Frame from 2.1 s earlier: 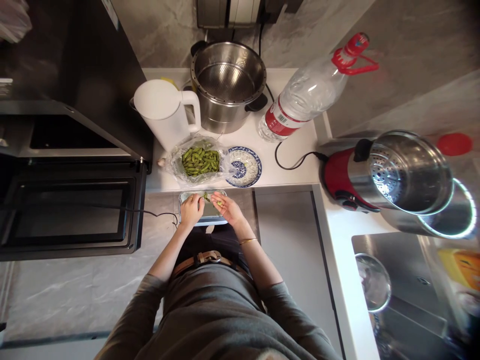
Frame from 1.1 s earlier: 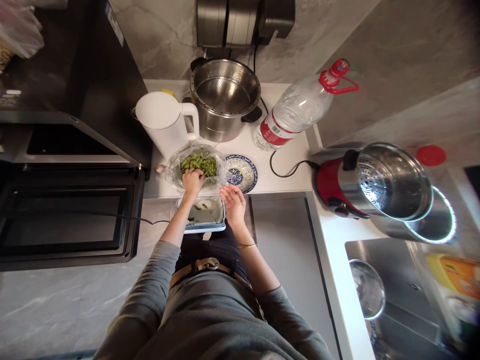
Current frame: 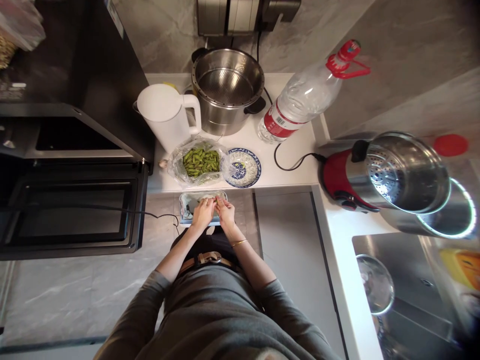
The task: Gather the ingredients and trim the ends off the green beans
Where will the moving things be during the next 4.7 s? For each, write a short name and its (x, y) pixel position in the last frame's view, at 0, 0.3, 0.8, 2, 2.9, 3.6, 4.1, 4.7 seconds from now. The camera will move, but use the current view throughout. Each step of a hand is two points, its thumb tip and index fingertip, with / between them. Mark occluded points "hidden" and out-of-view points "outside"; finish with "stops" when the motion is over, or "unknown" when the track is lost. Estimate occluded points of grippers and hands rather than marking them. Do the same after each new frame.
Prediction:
left hand: (214, 204)/(214, 202) (210, 200)/(212, 201) (204, 196)/(211, 206) (210, 201)/(210, 203) (206, 198)/(208, 208) (211, 199)/(213, 201) (210, 196)/(213, 199) (206, 196)/(208, 200)

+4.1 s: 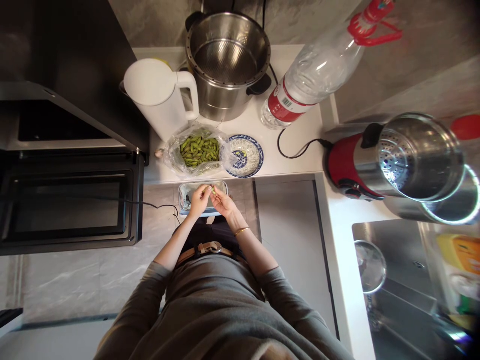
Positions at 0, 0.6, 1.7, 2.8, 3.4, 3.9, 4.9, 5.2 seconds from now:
left hand: (209, 187)/(213, 190) (206, 187)/(208, 191) (210, 187)/(213, 189) (205, 183)/(207, 181) (212, 190)/(213, 187) (211, 189)/(211, 192) (210, 191)/(210, 188) (215, 194)/(216, 193)
right hand: (212, 187)/(214, 186) (208, 189)/(210, 187) (211, 190)/(212, 190) (202, 197)/(201, 195) (212, 189)/(214, 193) (211, 189)/(210, 190) (212, 193)/(213, 190) (213, 192)/(214, 192)

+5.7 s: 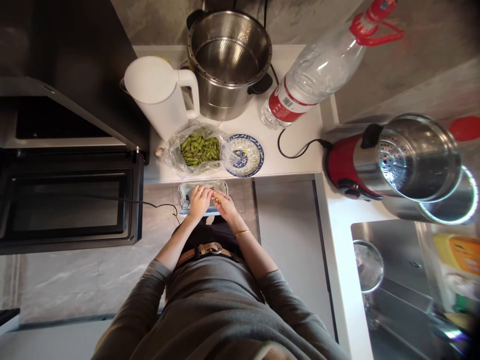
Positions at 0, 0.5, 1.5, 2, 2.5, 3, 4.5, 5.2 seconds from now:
green bean pod: hidden hidden hidden hidden (212, 168) (215, 185) (215, 190) (211, 189)
handful of shelled green beans: (217, 201) (219, 198) (225, 193) (223, 192) (220, 190) (220, 193) hidden hidden
left hand: (213, 191)/(213, 195) (211, 192)/(212, 195) (203, 186)/(206, 183) (211, 151)/(213, 150) (212, 168)/(216, 164) (213, 188)/(218, 183) (213, 192)/(212, 191) (207, 186)/(210, 195)
right hand: (212, 192)/(214, 192) (211, 191)/(211, 194) (224, 188)/(224, 183) (226, 178)/(223, 185) (219, 181)/(218, 182) (218, 183)/(219, 188) (218, 185)/(219, 192) (213, 187)/(211, 193)

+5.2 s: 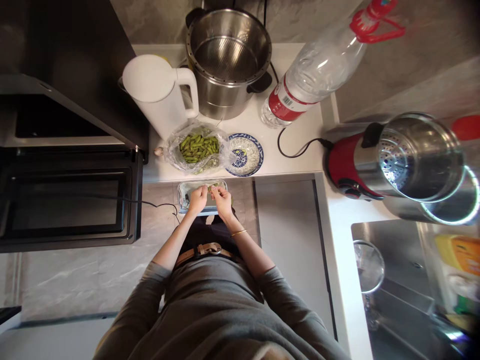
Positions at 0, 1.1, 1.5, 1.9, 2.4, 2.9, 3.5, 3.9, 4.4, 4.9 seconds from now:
left hand: (206, 185)/(209, 194) (206, 191)/(207, 194) (208, 191)/(212, 191) (210, 193)/(212, 198) (208, 191)/(209, 196) (207, 191)/(209, 195) (206, 185)/(208, 184) (210, 190)/(211, 189) (209, 190)/(208, 195) (210, 191)/(210, 195)

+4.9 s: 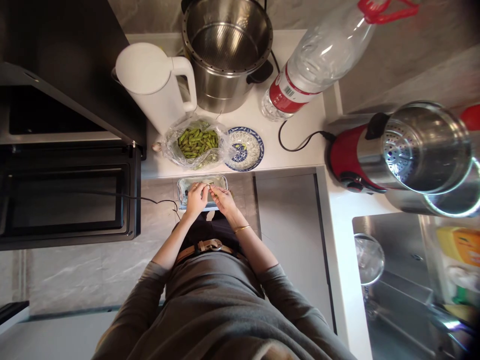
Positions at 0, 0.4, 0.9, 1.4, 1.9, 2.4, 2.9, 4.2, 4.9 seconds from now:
handful of shelled green beans: hidden hidden hidden (216, 202) (215, 200) (214, 200) (241, 172) (241, 150) (241, 150)
left hand: (210, 186)/(210, 190) (208, 184)/(206, 189) (208, 187)/(207, 186) (211, 191)/(211, 192) (209, 187)/(210, 187) (207, 187)/(208, 188) (206, 188)/(210, 185) (214, 137)/(216, 140) (209, 182)/(209, 179)
right hand: (209, 186)/(211, 187) (208, 188)/(208, 188) (208, 191)/(208, 188) (209, 191)/(211, 191) (208, 189)/(211, 187) (208, 190)/(210, 189) (244, 166)/(242, 163) (233, 167)/(232, 162) (215, 175)/(216, 176)

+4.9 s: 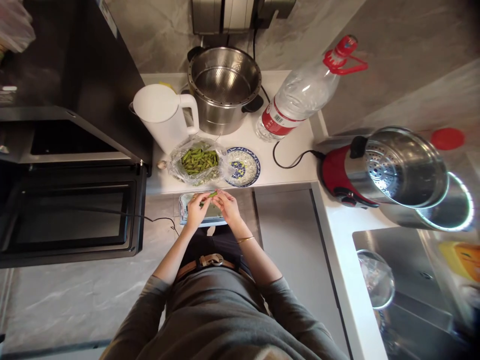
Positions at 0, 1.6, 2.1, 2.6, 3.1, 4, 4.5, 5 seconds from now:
left hand: (210, 197)/(210, 195) (215, 204)/(216, 204) unknown
right hand: (216, 191)/(217, 192) (219, 196)/(220, 200) (215, 199)/(213, 199) (214, 202)/(212, 201) (213, 200)/(212, 199) (213, 201)/(214, 199) (216, 200)/(218, 198) (213, 201)/(215, 201)

